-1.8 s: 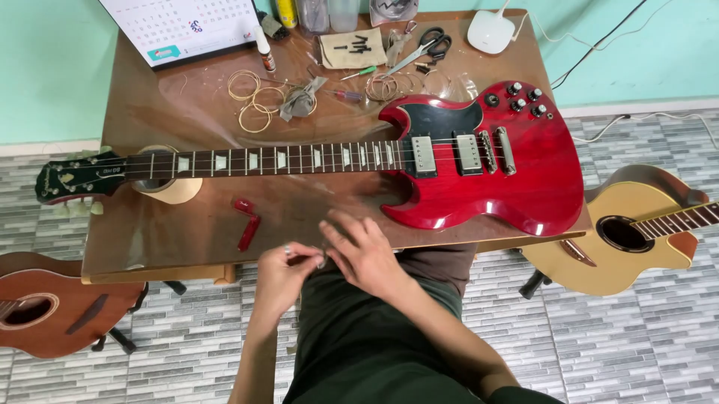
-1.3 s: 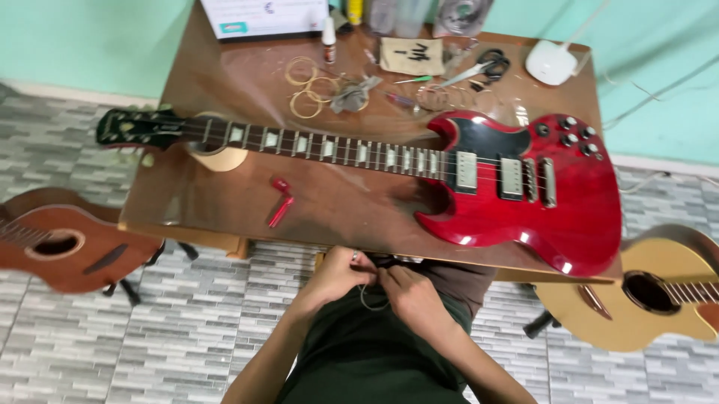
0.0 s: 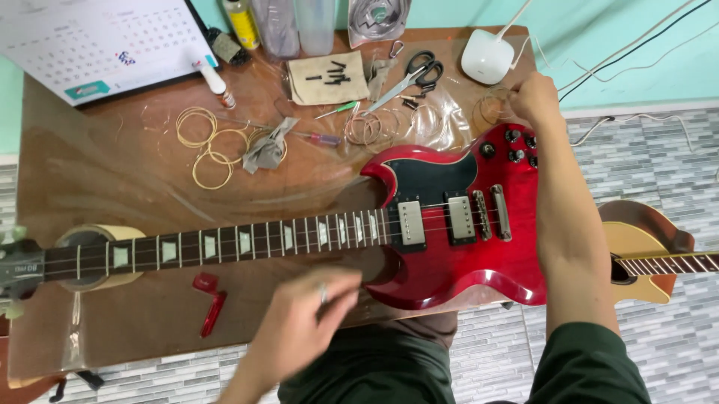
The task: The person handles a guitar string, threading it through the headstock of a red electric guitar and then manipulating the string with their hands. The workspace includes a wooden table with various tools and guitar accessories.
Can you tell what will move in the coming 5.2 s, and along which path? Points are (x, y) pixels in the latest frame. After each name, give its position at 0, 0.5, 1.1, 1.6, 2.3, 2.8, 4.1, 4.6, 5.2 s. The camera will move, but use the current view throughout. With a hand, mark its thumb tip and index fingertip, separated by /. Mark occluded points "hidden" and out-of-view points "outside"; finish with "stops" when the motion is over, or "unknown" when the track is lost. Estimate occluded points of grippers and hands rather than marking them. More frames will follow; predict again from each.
coiled guitar string: (493, 110) (492, 104) (479, 105) (459, 103) stops
left hand: (355, 299)/(363, 279) (432, 99)/(433, 109) (371, 89)/(376, 92) (336, 100)/(327, 93) (79, 305)/(92, 303) outside outside outside outside
right hand: (524, 98)/(529, 99) (506, 98)/(503, 97) (489, 98)/(487, 94) (494, 91)/(496, 89) (441, 207)/(446, 196) (432, 212)/(429, 197) (432, 216)/(432, 212) (433, 217)/(432, 214) (423, 228)/(419, 217)

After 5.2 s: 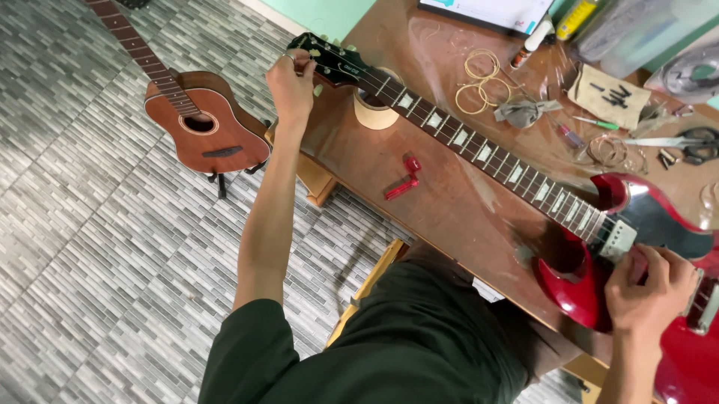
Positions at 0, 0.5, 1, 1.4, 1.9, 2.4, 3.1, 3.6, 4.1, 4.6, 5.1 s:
long thin guitar string: hidden (429, 116) (414, 114) (420, 112) stops
left hand: (312, 63)/(310, 57) (314, 53)/(315, 46) (309, 53)/(311, 45) (318, 50)/(317, 44) (314, 50)/(315, 42) (308, 44)/(309, 43) (308, 50)/(309, 44) (304, 46)/(311, 43) (309, 43)/(311, 40) (311, 46)/(312, 44) (313, 45)/(312, 38)
right hand: (633, 259)/(639, 247) (320, 50)/(310, 48) (322, 41)/(318, 41) (322, 45)/(318, 37) (321, 45)/(318, 40) (319, 46)/(317, 33) (317, 40)/(312, 35) (322, 43)/(314, 40) (321, 42)/(316, 35) (317, 40)/(311, 36) (323, 35)/(317, 32)

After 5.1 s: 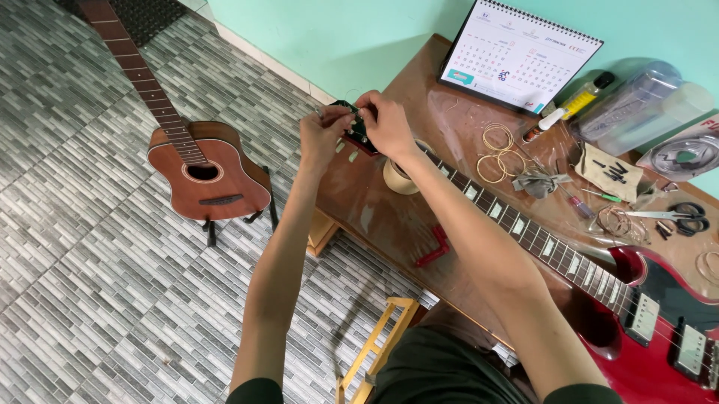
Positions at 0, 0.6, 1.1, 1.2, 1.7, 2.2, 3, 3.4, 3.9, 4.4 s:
long thin guitar string: (454, 185) (480, 197) (458, 185) (458, 183) (430, 152) (606, 322) (588, 393) (544, 356) (546, 367) (559, 375)
left hand: (352, 116)/(350, 110) (344, 113)/(347, 107) (320, 117)/(321, 117) (322, 112)/(322, 111) (425, 159)/(428, 143) (594, 305)/(591, 300) (628, 376)/(596, 360) (543, 369)/(554, 362) outside/(554, 392) (579, 391)/(570, 384)
right hand: (363, 108)/(357, 105) (354, 112)/(351, 110) (357, 132)/(363, 139) (358, 135)/(362, 140) (434, 152)/(433, 151) (609, 334)/(607, 333) (623, 378)/(619, 370) (545, 376)/(550, 385) (558, 388)/(561, 384) (566, 385)/(572, 384)

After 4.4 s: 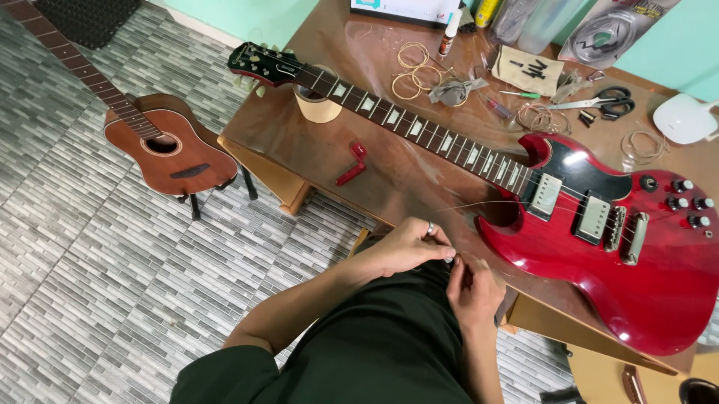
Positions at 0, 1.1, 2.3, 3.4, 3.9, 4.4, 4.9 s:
long thin guitar string: (447, 247) (456, 253) (455, 261) (461, 259) (459, 271) (467, 263) (472, 262)
left hand: (456, 252)/(453, 251) (453, 245)/(457, 246) (444, 253)/(451, 255) (455, 260)/(461, 255) (452, 271)/(457, 271) (458, 262)/(462, 260) (467, 258)/(475, 257)
right hand: (459, 257)/(462, 255) (460, 254)/(465, 252) (461, 267)/(459, 261) (463, 267)/(466, 266) (456, 276)/(457, 276) (468, 268)/(469, 268) (472, 264)/(473, 266)

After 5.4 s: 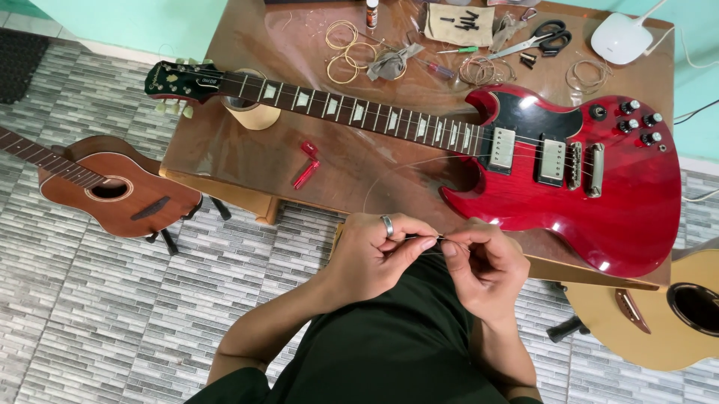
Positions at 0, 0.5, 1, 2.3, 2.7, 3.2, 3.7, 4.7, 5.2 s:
long thin guitar string: (439, 237) (437, 237) (431, 238) (387, 161) (425, 222) (427, 210) stops
left hand: (429, 240)/(436, 237) (426, 235)/(429, 232) (422, 234)/(426, 233) (337, 167)/(354, 171) (413, 214)/(421, 226) (418, 203)/(414, 198) (415, 205)/(407, 216) (421, 198)/(422, 191) (415, 204)/(411, 199)
right hand: (445, 242)/(447, 241) (451, 246)/(456, 237) (450, 245)/(445, 246) (438, 209)/(444, 208) (418, 214)/(420, 207) (425, 205)/(423, 210) (423, 207)/(420, 214) (428, 203)/(428, 205) (424, 210)/(425, 214)

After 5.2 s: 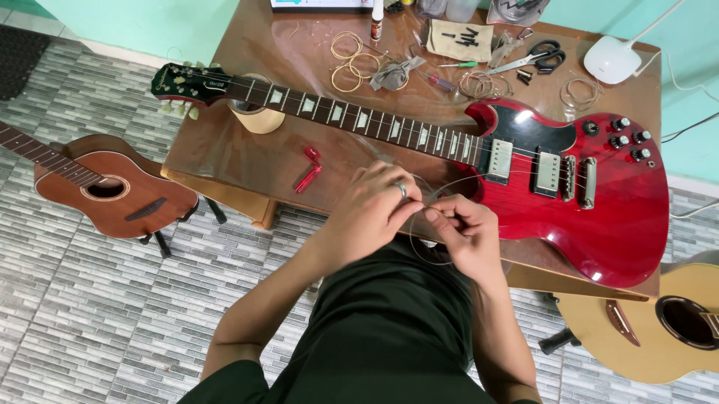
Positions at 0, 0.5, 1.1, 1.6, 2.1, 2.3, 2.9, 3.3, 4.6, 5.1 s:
long thin guitar string: (427, 215) (435, 234) (431, 229) (424, 220) (424, 210) (428, 212) (425, 208) (423, 216) (424, 222) (427, 226)
left hand: (417, 207)/(414, 202) (418, 209)/(403, 221) (423, 208)/(418, 207) (408, 190)/(402, 197) (407, 209)/(417, 194) (412, 214)/(416, 212) (409, 217)/(399, 233) (404, 209)/(412, 211) (407, 223)/(410, 211) (407, 221)/(417, 217)
right hand: (425, 214)/(426, 218) (430, 221)/(429, 225) (443, 209)/(434, 209) (420, 205)/(426, 197) (429, 199)/(426, 198) (431, 200)/(428, 204) (426, 201)/(423, 203) (422, 209)/(420, 212) (423, 224)/(421, 224) (424, 233)/(429, 226)

